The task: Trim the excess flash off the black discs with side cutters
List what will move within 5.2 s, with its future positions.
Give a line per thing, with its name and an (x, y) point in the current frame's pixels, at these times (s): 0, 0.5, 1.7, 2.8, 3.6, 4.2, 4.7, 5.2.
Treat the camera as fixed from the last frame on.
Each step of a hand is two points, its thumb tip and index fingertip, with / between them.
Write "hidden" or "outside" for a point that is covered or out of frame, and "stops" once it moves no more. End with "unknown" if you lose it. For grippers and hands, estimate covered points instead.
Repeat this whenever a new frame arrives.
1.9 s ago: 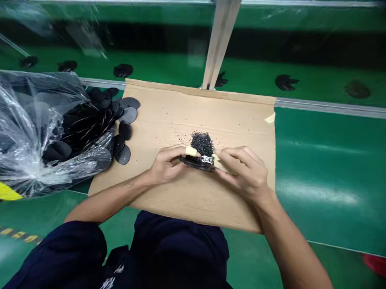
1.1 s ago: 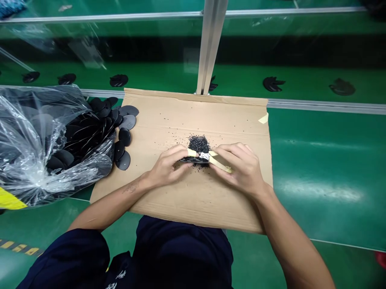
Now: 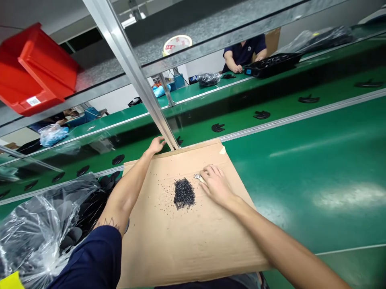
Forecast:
black disc with curved piece: (127, 156) (117, 164) stops
curved black plastic piece: (179, 141) hidden (190, 195) (193, 202) (191, 203) (188, 208) stops
black plastic disc: hidden hidden hidden (163, 197) (160, 198) (155, 202) stops
left hand: (169, 138)/(168, 137) (176, 135)/(174, 133) (116, 197)/(126, 195) (172, 197)/(170, 195) (174, 199)/(174, 192) (174, 208)/(175, 198) (174, 210)/(174, 201) (172, 208)/(175, 196)
right hand: (200, 180)/(199, 176) (199, 182)/(200, 177) (177, 193)/(176, 190) (176, 200)/(180, 198) (177, 199)/(180, 201) (181, 205)/(180, 207) stops

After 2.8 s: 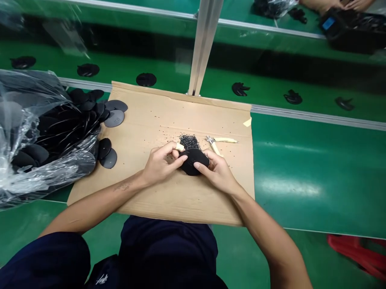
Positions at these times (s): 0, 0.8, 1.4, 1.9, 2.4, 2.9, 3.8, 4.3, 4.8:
yellow-handled side cutters: (217, 143) (217, 143) (217, 143) (217, 143) (217, 143) (217, 143) (211, 143) (202, 159) (202, 160)
curved black plastic piece: (198, 164) (197, 164) (193, 168) (192, 171) (193, 170) (192, 174) (180, 156) (181, 160) (181, 160)
black plastic disc: (191, 161) (189, 162) (184, 165) (183, 168) (186, 167) (187, 172) (173, 154) stops
left hand: (186, 155)/(183, 152) (190, 160)/(190, 151) (190, 171)/(195, 161) (190, 173)/(194, 165) (190, 171)/(197, 160) (190, 175)/(195, 167) (186, 157)/(187, 151) (187, 161)/(188, 155) (187, 161)/(188, 156)
right hand: (194, 162)/(193, 159) (194, 161)/(193, 162) (194, 168)/(192, 169) (194, 169)/(192, 172) (194, 169)/(191, 171) (194, 171)/(190, 176) (211, 149)/(205, 140) (197, 165)/(198, 151) (199, 165)/(196, 151)

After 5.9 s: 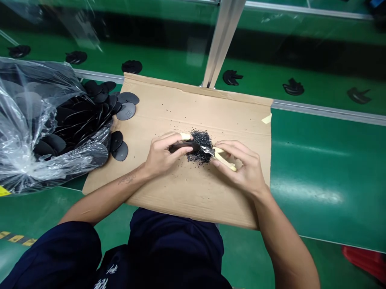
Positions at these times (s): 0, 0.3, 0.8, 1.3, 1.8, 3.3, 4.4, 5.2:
yellow-handled side cutters: (218, 156) (206, 167) (222, 158) (219, 161) (220, 162) (238, 144) (240, 142) (239, 142)
curved black plastic piece: (186, 148) (195, 153) (193, 154) (197, 160) (198, 162) (187, 73) (153, 62) (153, 62)
black plastic disc: (185, 146) (194, 151) (192, 152) (195, 159) (196, 161) (187, 73) (153, 62) (153, 62)
curved black plastic piece: (232, 78) (232, 78) (232, 78) (232, 78) (232, 78) (232, 78) (221, 31) (221, 162)
left hand: (193, 147)/(193, 140) (196, 153)/(192, 145) (192, 151)/(199, 147) (193, 156)/(201, 153) (194, 158)/(203, 156) (182, 69)/(177, 73) (209, 41)/(204, 42) (151, 118)/(154, 112)
right hand: (213, 162)/(211, 148) (203, 174)/(200, 159) (215, 163)/(216, 145) (214, 165)/(213, 148) (217, 165)/(213, 154) (232, 145)/(233, 140) (232, 141)/(235, 135) (220, 153)/(218, 150)

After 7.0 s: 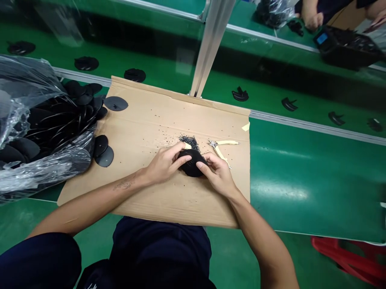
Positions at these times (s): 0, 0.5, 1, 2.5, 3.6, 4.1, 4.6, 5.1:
curved black plastic piece: (196, 165) (195, 166) (193, 164) (187, 160) (188, 168) (186, 172) (187, 163) (178, 148)
black plastic disc: (191, 161) (191, 163) (190, 162) (183, 159) (186, 166) (185, 170) (185, 161) (174, 143)
left hand: (190, 154)/(189, 151) (190, 160)/(194, 158) (193, 161)/(194, 154) (191, 161)/(195, 154) (193, 168)/(199, 162) (194, 170)/(194, 169) (193, 163)/(196, 154) (181, 138)/(181, 133)
right hand: (196, 161)/(197, 163) (193, 163)/(195, 168) (197, 163)/(194, 167) (200, 159)/(200, 145) (198, 169)/(192, 165) (196, 169)/(193, 167) (199, 160)/(197, 156) (210, 149)/(220, 137)

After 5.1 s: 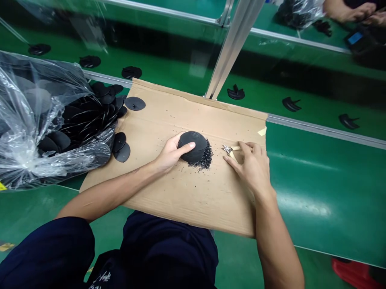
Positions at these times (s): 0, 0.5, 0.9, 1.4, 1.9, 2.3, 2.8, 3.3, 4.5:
yellow-handled side cutters: (234, 150) (245, 146) (227, 159) (221, 165) (222, 166) (218, 163) (223, 162) (227, 173) (222, 165)
curved black plastic piece: (193, 150) (194, 149) (193, 155) (198, 160) (198, 160) (197, 163) (198, 153) (202, 159) (203, 164)
black plastic disc: (192, 144) (193, 144) (192, 154) (197, 158) (197, 158) (195, 162) (197, 152) (200, 157) (202, 163)
left hand: (197, 140)/(196, 135) (197, 141)/(195, 135) (203, 156)/(203, 150) (205, 163)/(209, 158) (205, 164)/(208, 158) (203, 161)/(209, 157) (200, 152)/(195, 144) (196, 154)/(205, 155) (200, 162)/(207, 160)
right hand: (224, 153)/(235, 141) (256, 138)/(228, 144) (220, 159)/(218, 150) (217, 164)/(213, 159) (218, 164)/(215, 160) (219, 161)/(214, 155) (212, 162)/(215, 156) (216, 168)/(214, 164) (219, 162)/(213, 157)

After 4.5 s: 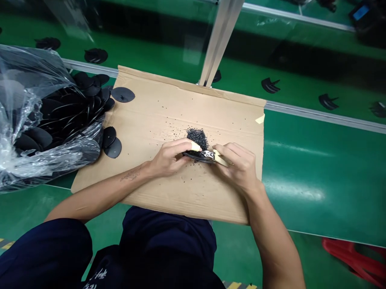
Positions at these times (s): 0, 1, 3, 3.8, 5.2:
yellow-handled side cutters: (217, 157) (214, 154) (228, 146) (237, 144) (237, 144)
curved black plastic piece: (197, 157) (195, 155) (157, 59) stops
black plastic disc: (195, 156) (194, 154) (157, 59) stops
curved black plastic piece: (217, 76) (217, 76) (193, 80) (205, 79) (229, 175)
black plastic disc: (122, 95) (122, 95) (122, 95) (122, 95) (206, 166)
left hand: (194, 155)/(201, 152) (195, 156)/(200, 151) (199, 83)/(196, 70) (195, 84)/(192, 84) (209, 164)/(214, 151)
right hand: (213, 155)/(207, 150) (213, 149)/(211, 144) (222, 143)/(225, 139) (225, 142)/(240, 118) (219, 172)/(205, 164)

